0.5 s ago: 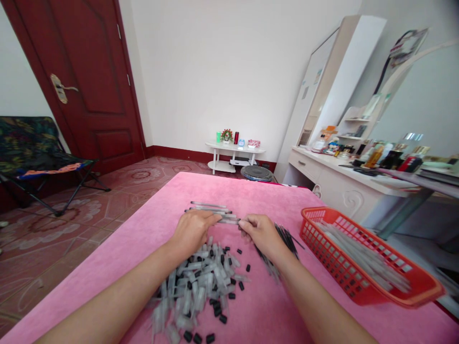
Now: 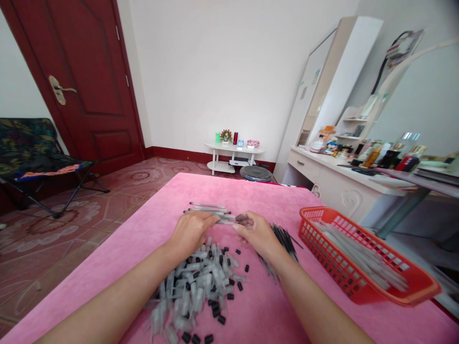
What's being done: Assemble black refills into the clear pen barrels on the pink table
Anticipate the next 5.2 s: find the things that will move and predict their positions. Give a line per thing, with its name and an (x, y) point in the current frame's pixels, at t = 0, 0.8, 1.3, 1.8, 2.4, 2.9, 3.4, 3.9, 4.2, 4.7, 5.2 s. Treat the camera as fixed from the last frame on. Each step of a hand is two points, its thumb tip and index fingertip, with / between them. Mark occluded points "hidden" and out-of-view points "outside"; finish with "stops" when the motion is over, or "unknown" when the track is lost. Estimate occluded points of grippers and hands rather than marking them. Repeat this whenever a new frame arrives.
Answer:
clear pen barrel: (221, 222) (204, 208) (214, 218) (212, 219) (219, 216) (221, 220) (224, 218) (207, 209) (187, 192) (220, 217) (240, 222)
black pen refill: hidden hidden hidden hidden hidden hidden hidden (226, 245) (249, 232) (255, 243) hidden
left hand: (204, 228)/(219, 221) (209, 205)/(205, 202) (218, 214)/(217, 209) (218, 215)/(214, 215) (214, 218)/(221, 212) (214, 221)/(221, 219) (221, 217)/(220, 210) (206, 198)/(206, 198) (189, 189)/(187, 189) (220, 214)/(217, 212) (196, 205)/(197, 209)
right hand: (236, 226)/(237, 224) (231, 245)/(225, 241) (226, 225)/(219, 242) (227, 241)/(228, 244) (229, 223)/(227, 216) (241, 227)/(238, 226) (237, 231)/(235, 231) (232, 255)/(222, 249) (272, 248)/(248, 233) (248, 229)/(250, 228) (249, 231)/(241, 218)

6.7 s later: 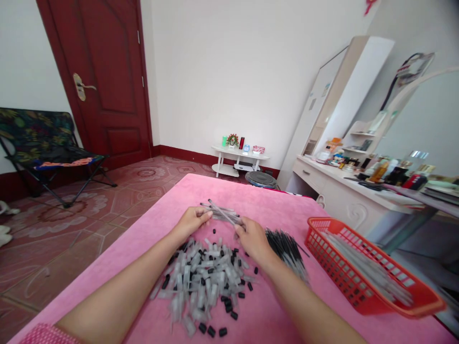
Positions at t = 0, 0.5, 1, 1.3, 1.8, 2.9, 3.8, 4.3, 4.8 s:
clear pen barrel: (224, 214) (224, 210) (227, 209) (232, 221) (231, 222) (233, 225) (230, 225) (228, 222) (232, 217)
left hand: (216, 213)/(213, 220) (232, 213)/(233, 218) (225, 214)/(229, 215) (226, 224)/(229, 220) (225, 225)/(228, 223) (224, 226)/(226, 226) (218, 229)/(226, 226) (219, 227)/(224, 224) (233, 214)/(229, 209)
right hand: (236, 226)/(234, 228) (229, 234)/(230, 249) (235, 239)/(234, 240) (256, 215)/(254, 229) (251, 224)/(250, 224) (250, 228)/(250, 235) (258, 229)/(252, 225) (242, 239)/(240, 232) (247, 234)/(245, 232)

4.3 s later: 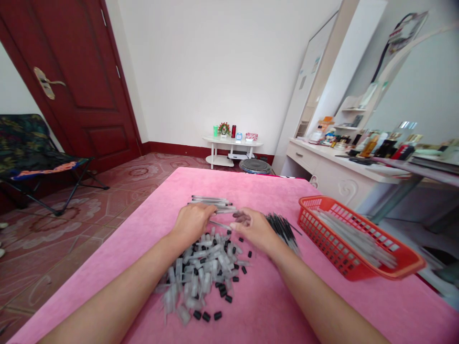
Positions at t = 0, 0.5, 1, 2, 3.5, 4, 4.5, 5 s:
clear pen barrel: (219, 211) (219, 205) (178, 177) (248, 202) hidden hidden hidden hidden
clear pen barrel: (217, 225) (217, 225) (217, 225) (217, 225) (217, 225) (213, 222) (211, 190) (204, 194)
left hand: (210, 217)/(215, 214) (218, 202)/(214, 198) (169, 166)/(167, 168) (237, 221)/(231, 213) (213, 203)/(212, 202) (213, 205)/(211, 205) (220, 201)/(227, 196) (221, 207)/(222, 209)
right hand: (233, 226)/(231, 220) (236, 221)/(235, 219) (261, 240)/(261, 242) (253, 195)/(248, 200) (267, 214)/(261, 213) (226, 225)/(226, 223) (219, 208)/(215, 216) (216, 219)/(213, 220)

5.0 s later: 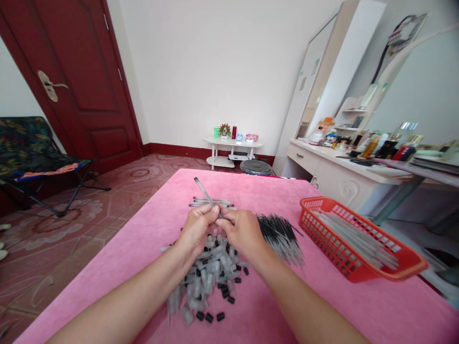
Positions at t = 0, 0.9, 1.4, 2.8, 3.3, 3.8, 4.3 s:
clear pen barrel: (207, 196) (221, 210) (214, 200) (211, 202) (210, 202) (206, 204) (204, 204)
left hand: (223, 209)/(224, 210) (223, 216)/(225, 212) (219, 201)/(222, 199) (212, 200)/(214, 199) (212, 200)/(214, 201) (206, 199)/(205, 201) (202, 196)/(203, 200)
right hand: (218, 220)/(215, 221) (237, 204)/(236, 198) (236, 202)/(233, 208) (228, 209)/(227, 218) (226, 216)/(227, 222) (229, 223)/(227, 223) (226, 222)/(224, 224)

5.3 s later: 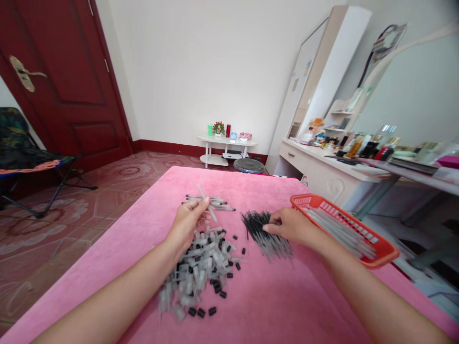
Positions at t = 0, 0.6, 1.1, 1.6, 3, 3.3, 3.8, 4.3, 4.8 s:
clear pen barrel: (207, 203) (253, 208) hidden hidden hidden hidden hidden hidden hidden
clear pen barrel: hidden hidden (213, 208) (211, 207) (204, 213) (203, 214) (198, 202) (206, 205) (205, 205)
left hand: (210, 200)/(211, 204) (225, 212)/(226, 215) (215, 203)/(216, 206) (197, 193)/(199, 194) (216, 219)/(224, 212) (212, 219)/(219, 215) (193, 189)/(193, 189) (204, 196)/(200, 196) (204, 196)/(200, 196)

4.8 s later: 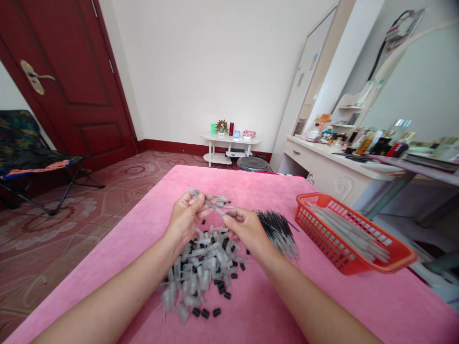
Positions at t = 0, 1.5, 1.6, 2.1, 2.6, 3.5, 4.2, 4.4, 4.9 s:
clear pen barrel: (209, 204) (208, 204) (208, 204) (199, 199) (193, 198) (203, 202) (257, 206) (312, 192) hidden
black pen refill: hidden hidden hidden (223, 217) (226, 224) (276, 236) hidden hidden hidden
left hand: (207, 195)/(204, 195) (206, 195)/(204, 196) (206, 195)/(204, 196) (198, 191)/(195, 191) (186, 185)/(185, 187) (201, 192)/(201, 194) (202, 192)/(205, 195) (182, 192)/(183, 199) (191, 205)/(186, 215)
right hand: (224, 216)/(225, 223) (225, 216)/(225, 225) (223, 218)/(226, 224) (226, 226)/(227, 226) (239, 239)/(245, 250) (277, 231)/(290, 237) (263, 223)/(265, 234) (314, 208)/(318, 217) (282, 231)/(283, 239)

